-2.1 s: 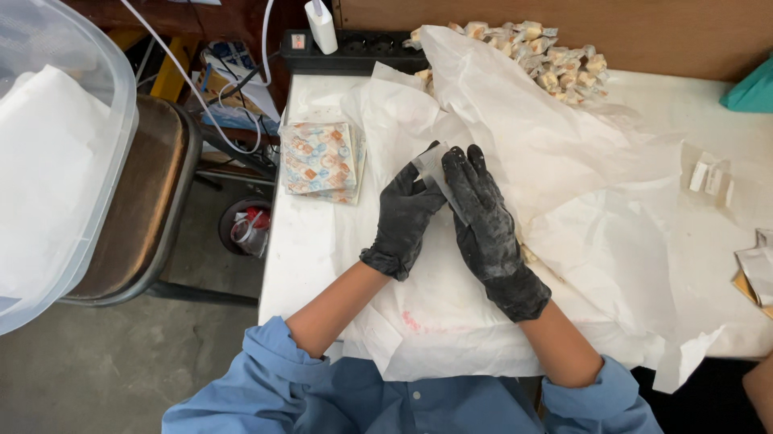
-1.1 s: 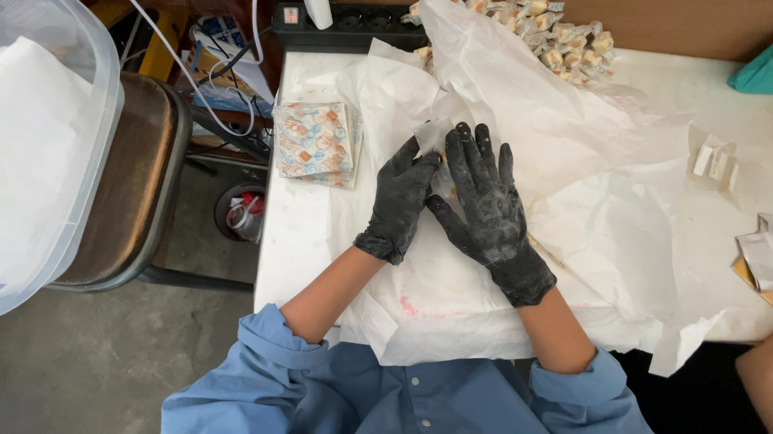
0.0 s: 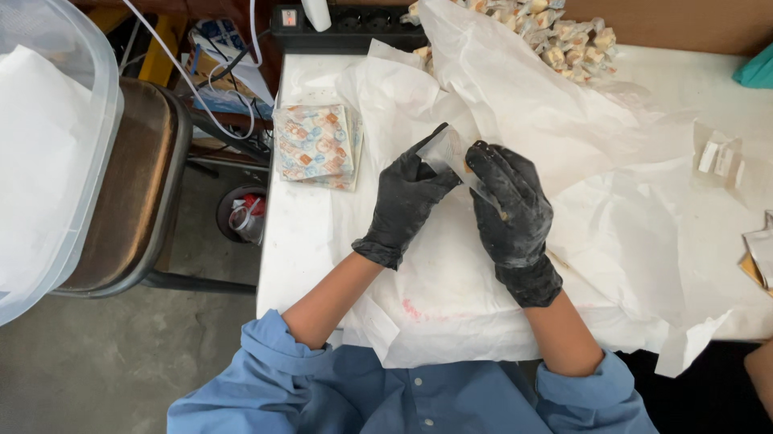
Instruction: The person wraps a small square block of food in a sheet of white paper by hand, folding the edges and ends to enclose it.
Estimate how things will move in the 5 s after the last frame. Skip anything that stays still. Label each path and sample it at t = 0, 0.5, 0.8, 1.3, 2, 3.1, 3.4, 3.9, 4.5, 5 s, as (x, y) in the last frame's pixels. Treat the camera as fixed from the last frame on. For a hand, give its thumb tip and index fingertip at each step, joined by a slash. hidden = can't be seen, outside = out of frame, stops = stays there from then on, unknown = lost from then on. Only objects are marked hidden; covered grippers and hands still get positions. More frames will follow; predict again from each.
translucent printed wrapper: (452, 158) (445, 150) (446, 151) (444, 149) (484, 167) (455, 150) (476, 156) (495, 154) (483, 161) (498, 158)
small beige candy block: (469, 165) (461, 160) (457, 157) (449, 152) (487, 168) (460, 158) (475, 160) (489, 155) (481, 165) (495, 162)
left hand: (452, 177)/(435, 139) (468, 170)/(447, 135) (459, 169)/(442, 137) (443, 163)/(417, 106) (476, 185)/(428, 104) (456, 158)/(428, 109) (464, 163)/(437, 112) (450, 160)/(444, 136) (463, 166)/(458, 154) (458, 167)/(455, 163)
right hand: (467, 178)/(473, 156) (467, 175)/(456, 160) (458, 184)/(458, 155) (483, 179)/(504, 143) (474, 175)/(502, 150) (489, 176)/(489, 169) (477, 174)/(492, 160) (495, 170)/(509, 161) (484, 171)/(500, 167) (506, 171)/(517, 166)

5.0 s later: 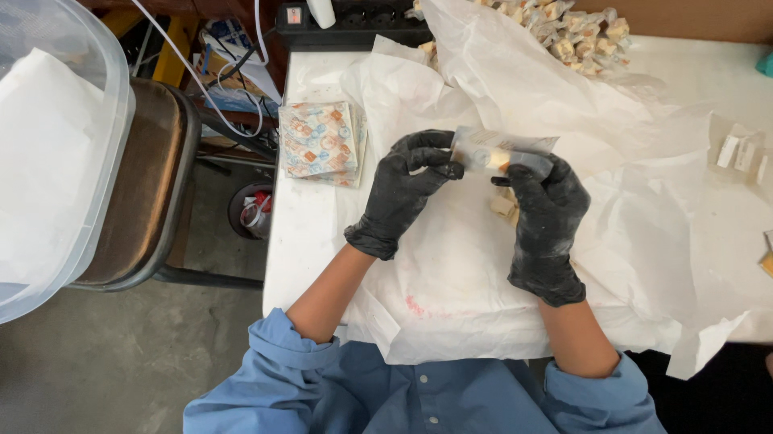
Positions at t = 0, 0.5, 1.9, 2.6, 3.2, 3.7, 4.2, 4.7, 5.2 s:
translucent printed wrapper: (501, 154) (493, 163) (448, 146) (459, 149) (466, 146) (462, 150) (467, 144) (456, 145) (472, 146)
left hand: (460, 164)/(457, 159) (471, 185)/(476, 153) (461, 165)/(454, 138) (472, 166)/(464, 149) (473, 165)/(467, 148) (466, 169)/(463, 145) (468, 164)/(457, 140) (465, 160)/(457, 141) (462, 158)/(463, 141)
right hand: (509, 167)/(521, 162) (484, 174)/(505, 165) (452, 169)/(460, 154) (470, 171)/(479, 165) (472, 164)/(487, 171) (464, 174)/(475, 169) (478, 157)/(492, 160) (457, 169)/(476, 162) (486, 153)/(502, 153)

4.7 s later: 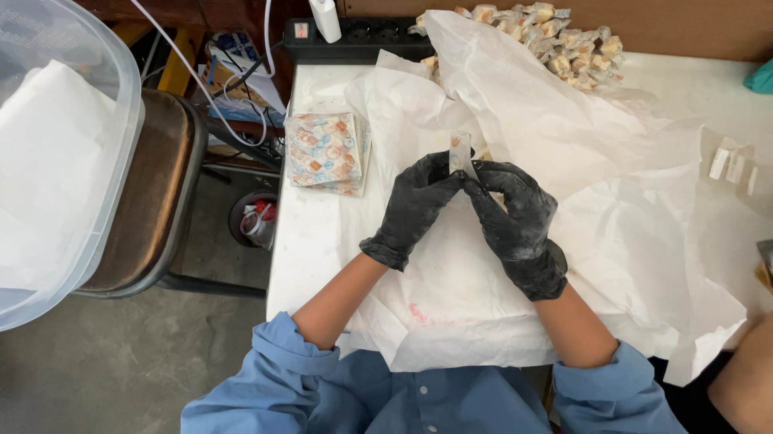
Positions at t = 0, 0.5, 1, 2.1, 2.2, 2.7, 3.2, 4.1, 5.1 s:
translucent printed wrapper: (461, 157) (477, 157) (461, 157) (466, 157) (464, 158) (466, 156) (488, 156) (493, 152) (495, 150)
left hand: (469, 171)/(462, 153) (467, 169)/(468, 153) (471, 177)/(460, 154) (473, 174)/(459, 141) (473, 178)/(458, 143) (480, 180)/(466, 147) (474, 173)/(463, 134) (478, 164)/(461, 132) (461, 161)/(462, 154)
right hand: (462, 180)/(480, 173) (490, 164)/(506, 164) (474, 179)/(491, 169) (481, 168)/(481, 152) (481, 169)/(480, 154) (488, 166)/(499, 158) (509, 155)/(523, 153) (520, 157)/(533, 152) (469, 181)/(478, 155)

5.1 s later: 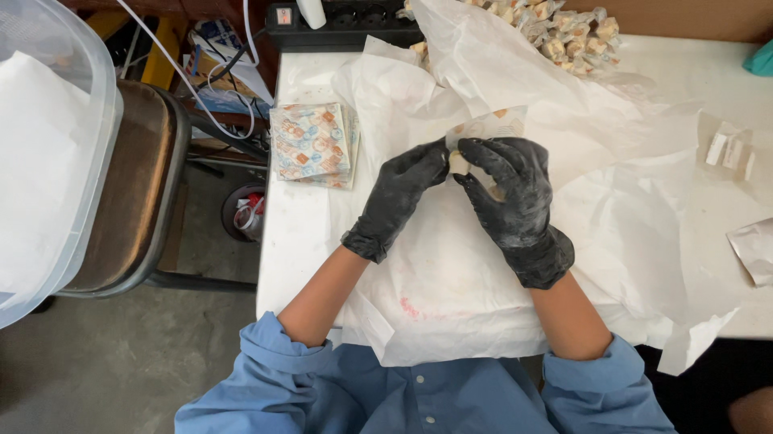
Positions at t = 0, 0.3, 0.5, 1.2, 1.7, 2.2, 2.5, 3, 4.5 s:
translucent printed wrapper: (486, 137) (471, 140) (472, 145) (455, 141) stops
small beige candy block: (458, 163) (442, 176) (444, 176) (453, 172) (443, 175) (446, 173) (443, 167) (444, 165) (438, 187)
left hand: (450, 150)/(451, 143) (435, 153)/(443, 150) (440, 156)/(446, 149) (428, 148)/(432, 143) (431, 151)/(439, 147) (433, 146)/(444, 146) (460, 170)/(454, 143) (455, 161)/(445, 126) (421, 142)/(421, 144)
right hand: (459, 170)/(468, 143) (447, 185)/(443, 164) (451, 185)/(451, 163) (453, 182)/(476, 154) (449, 175)/(456, 149) (450, 177)/(457, 152) (439, 182)/(462, 132) (457, 170)/(482, 136) (441, 190)/(436, 165)

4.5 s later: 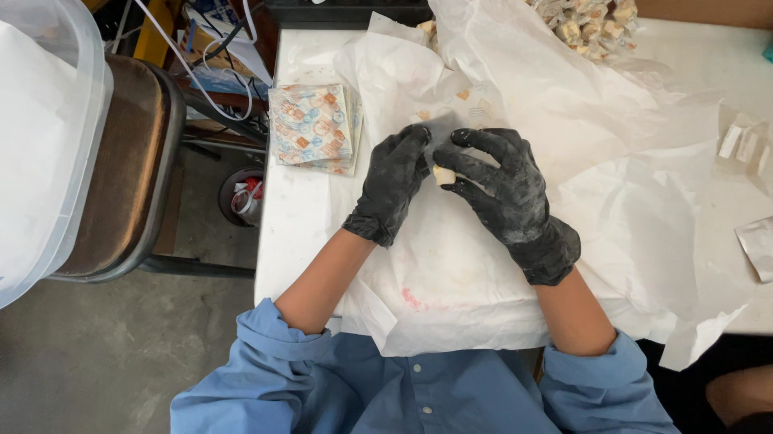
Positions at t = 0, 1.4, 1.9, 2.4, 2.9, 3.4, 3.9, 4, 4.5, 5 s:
translucent printed wrapper: (457, 128) (473, 132) (474, 129) (460, 116) (467, 135) (480, 127) (483, 121) (484, 117) (494, 119) (477, 119)
small beige candy block: (443, 175) (454, 169) (459, 162) (448, 148) (457, 160) (462, 153) (462, 150) (464, 145) (482, 143) (465, 143)
left hand: (426, 127)/(426, 129) (446, 138)/(455, 140) (469, 151)/(467, 126) (468, 139)/(458, 106) (449, 141)/(456, 131) (466, 150)/(469, 125) (455, 165)/(462, 138) (455, 158)/(459, 121) (488, 190)/(481, 139) (471, 158)/(445, 103)
right hand: (447, 178)/(442, 152) (452, 179)/(455, 150) (452, 172)/(460, 139) (469, 159)/(506, 105) (449, 163)/(471, 123) (460, 159)/(471, 143) (468, 154)/(483, 134) (467, 147)/(487, 126) (472, 153)/(491, 142) (470, 157)/(484, 135)

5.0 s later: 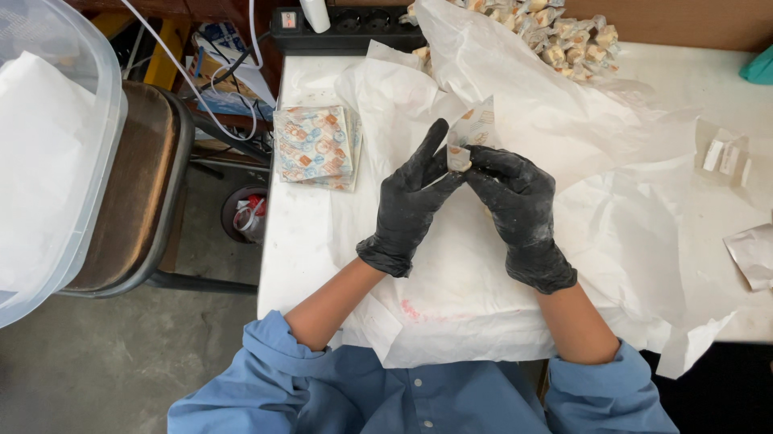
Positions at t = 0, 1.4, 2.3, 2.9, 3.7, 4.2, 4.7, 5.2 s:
translucent printed wrapper: (470, 137) (456, 164) (485, 142) (472, 145) (468, 145) (488, 141) (452, 163) (452, 162)
small beige candy block: (459, 160) (467, 182) hidden hidden hidden hidden (460, 172) (454, 178)
left hand: (465, 174)/(440, 123) (462, 159)/(442, 118) (467, 179)/(478, 160) (471, 174)/(470, 158) (471, 182)/(474, 169) (484, 200)/(477, 153) (447, 163)/(440, 147) (452, 161)/(439, 152)
right hand: (464, 173)/(477, 153) (469, 179)/(477, 165) (472, 174)/(492, 155) (480, 171)/(496, 160) (465, 162)/(486, 141) (478, 164)/(502, 144) (459, 172)/(478, 135) (453, 180)/(475, 135)

